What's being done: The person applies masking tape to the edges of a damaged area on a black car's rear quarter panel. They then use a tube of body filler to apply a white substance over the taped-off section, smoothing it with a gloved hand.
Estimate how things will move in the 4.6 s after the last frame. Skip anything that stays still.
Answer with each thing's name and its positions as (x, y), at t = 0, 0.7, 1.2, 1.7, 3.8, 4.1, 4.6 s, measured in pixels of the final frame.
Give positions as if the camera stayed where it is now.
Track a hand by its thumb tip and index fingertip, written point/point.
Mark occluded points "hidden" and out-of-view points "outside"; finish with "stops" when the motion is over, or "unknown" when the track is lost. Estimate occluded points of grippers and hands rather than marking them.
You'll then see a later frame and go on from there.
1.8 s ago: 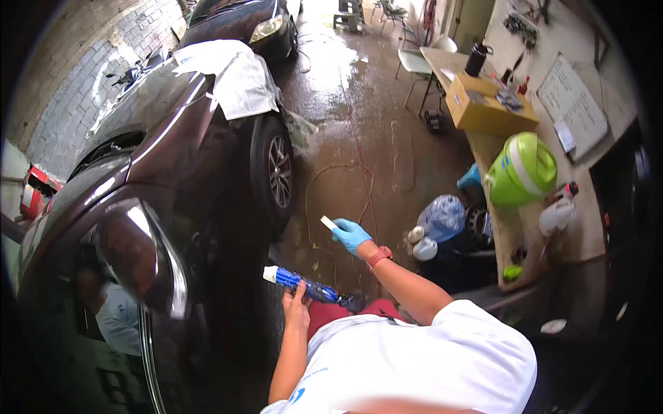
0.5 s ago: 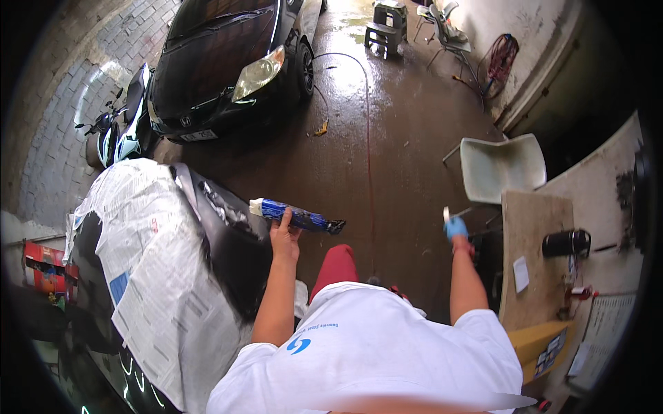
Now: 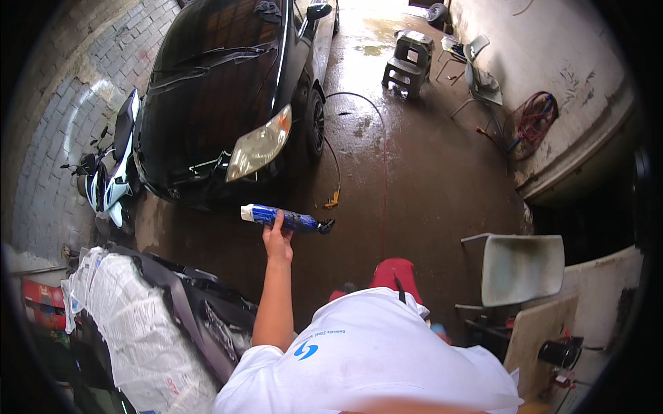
blue sealant tube with white cap: (285, 219) (274, 70) (252, 56) (244, 54) (247, 46) stops
roll of masking tape: (467, 207) (434, 99) (424, 130) (420, 103) (385, 28) (388, 27) (402, 34)
left hand: (278, 215)/(274, 213) (275, 63)/(269, 66) (253, 48)/(242, 55) (247, 48)/(229, 53) (378, 26)/(378, 26) (384, 24)/(383, 24) (399, 31)/(399, 32)
right hand: (428, 318)/(429, 320) (433, 103)/(434, 107) (419, 129)/(423, 136) (418, 104)/(421, 109) (386, 29)/(385, 31) (391, 29)/(391, 31) (404, 36)/(404, 38)

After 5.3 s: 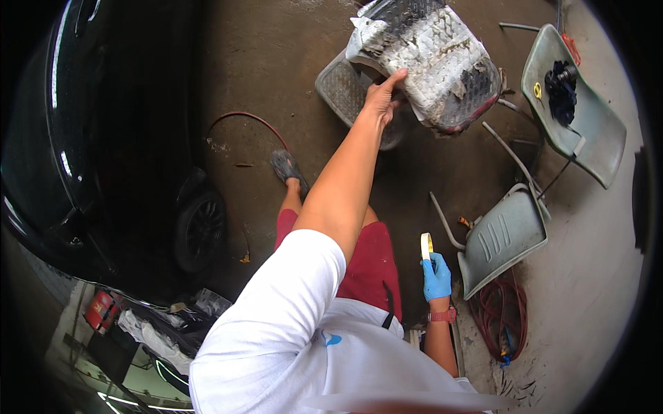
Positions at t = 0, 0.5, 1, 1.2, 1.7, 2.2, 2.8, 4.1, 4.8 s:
roll of masking tape: (427, 247) (433, 243) (313, 210) (191, 213) (86, 264) (15, 189) hidden hidden hidden
paint-stained plastic step stool: (414, 70) (281, 80) (226, 81) stops
left hand: (403, 71)/(394, 72) (240, 91)/(254, 87) (233, 183)/(237, 174) (248, 269)/(250, 250) (80, 268)/(67, 235) (13, 202)/(14, 179) unknown
right hand: (427, 261)/(427, 257) (432, 256)/(433, 252) (318, 228)/(320, 222) (200, 232)/(200, 213) (76, 256)/(74, 237) (25, 208)/(19, 194) unknown

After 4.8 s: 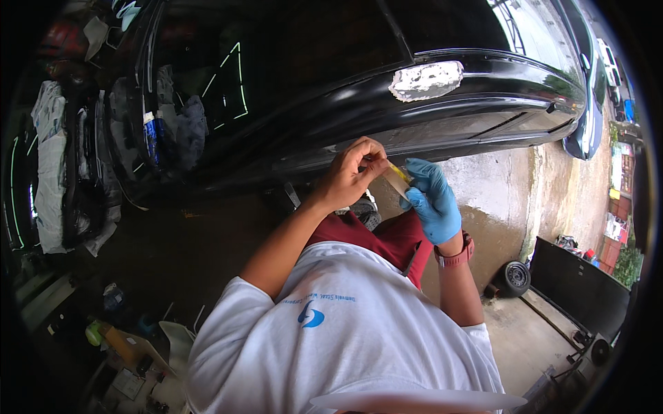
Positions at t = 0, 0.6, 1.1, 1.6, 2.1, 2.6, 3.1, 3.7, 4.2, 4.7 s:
roll of masking tape: (399, 180) (495, 66) (487, 58) (487, 58) (491, 67) (482, 62) (479, 64) (475, 64) (526, 66) (513, 68)
left hand: (386, 162)/(381, 162) (259, 129)/(256, 137) (262, 131)/(258, 140) (263, 131)/(258, 140) (313, 152)/(306, 132) (325, 156)/(317, 134) (377, 143)/(373, 117) (433, 135)/(434, 102) (434, 138)/(434, 102) (441, 136)/(441, 102)
right hand: (407, 192)/(406, 170) (490, 69)/(490, 65) (482, 61)/(483, 60) (480, 58)/(483, 60) (484, 70)/(489, 70) (475, 61)/(478, 60) (477, 64)/(477, 59) (472, 63)/(474, 58) (522, 70)/(518, 68) (509, 69)/(509, 68)

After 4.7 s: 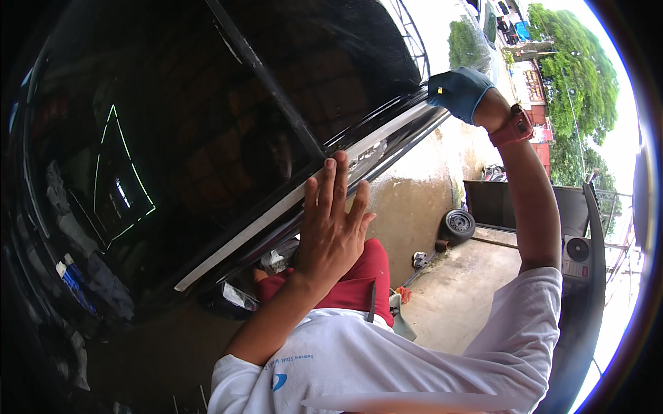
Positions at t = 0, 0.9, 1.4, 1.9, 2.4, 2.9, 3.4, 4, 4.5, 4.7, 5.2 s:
roll of masking tape: (438, 93) (433, 94) (497, 87) (461, 73) (453, 70) (480, 153) (425, 205) (349, 256) (308, 300) (304, 300) (399, 176)
left hand: (373, 216)/(367, 181) (415, 175)/(415, 144) (424, 161)/(425, 130) (429, 153)/(430, 120) (455, 125)/(453, 97) (456, 119)/(460, 86) (369, 195)/(357, 143) (237, 282)/(195, 263) (298, 292)/(291, 288) (275, 286)/(270, 288) (182, 283)/(183, 285)
right hand: (435, 96)/(433, 93) (432, 94)/(427, 88) (488, 87)/(484, 77) (459, 76)/(457, 74) (452, 71)/(451, 67) (493, 133)/(487, 130) (432, 203)/(429, 183) (347, 275)/(349, 224) (317, 319)/(310, 272) (320, 316)/(302, 277) (389, 185)/(389, 173)

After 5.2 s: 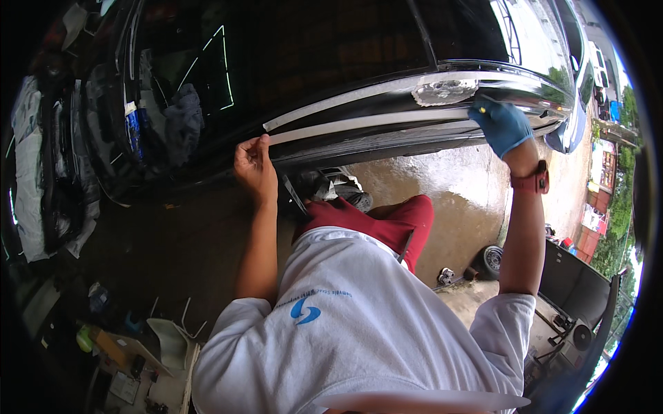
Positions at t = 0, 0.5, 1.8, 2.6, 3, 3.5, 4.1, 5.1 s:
roll of masking tape: (481, 112) (467, 79) (525, 83) (540, 90) (549, 120) (511, 174) (416, 116) (414, 103)
left hand: (263, 137)/(261, 141) (264, 131)/(255, 136) (444, 134)/(462, 97) (503, 128)/(511, 103) (522, 129)/(528, 107) (505, 126)/(518, 98) (404, 117)/(399, 109) outside
right hand: (472, 114)/(474, 108) (460, 76)/(461, 74) (522, 82)/(522, 80) (537, 91)/(537, 86) (550, 103)/(550, 101) (521, 171)/(522, 161) (410, 142)/(435, 89) (432, 76)/(410, 78)

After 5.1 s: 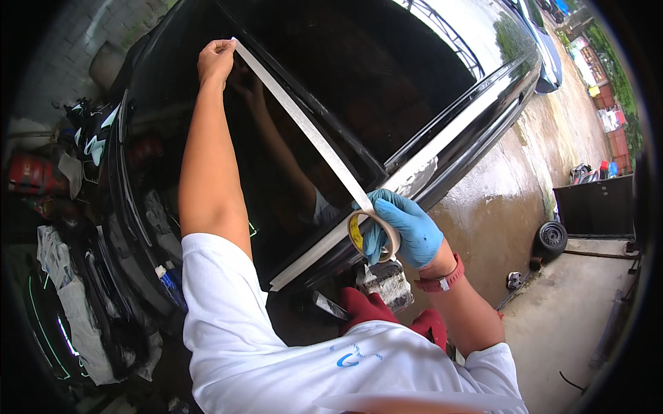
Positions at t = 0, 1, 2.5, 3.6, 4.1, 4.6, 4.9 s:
roll of masking tape: (373, 236) (338, 189) (384, 236) (382, 229) stops
left hand: (231, 41)/(229, 45) (224, 28)/(221, 33) (237, 43)/(225, 29) (298, 101)/(274, 76) (321, 124)/(291, 94) (341, 147)/(306, 112) (350, 156)/(309, 115)
right hand: (379, 199)/(361, 208) (336, 155)/(327, 169) (377, 202)/(367, 214) (378, 191)/(368, 199) (379, 188)/(371, 194) stops

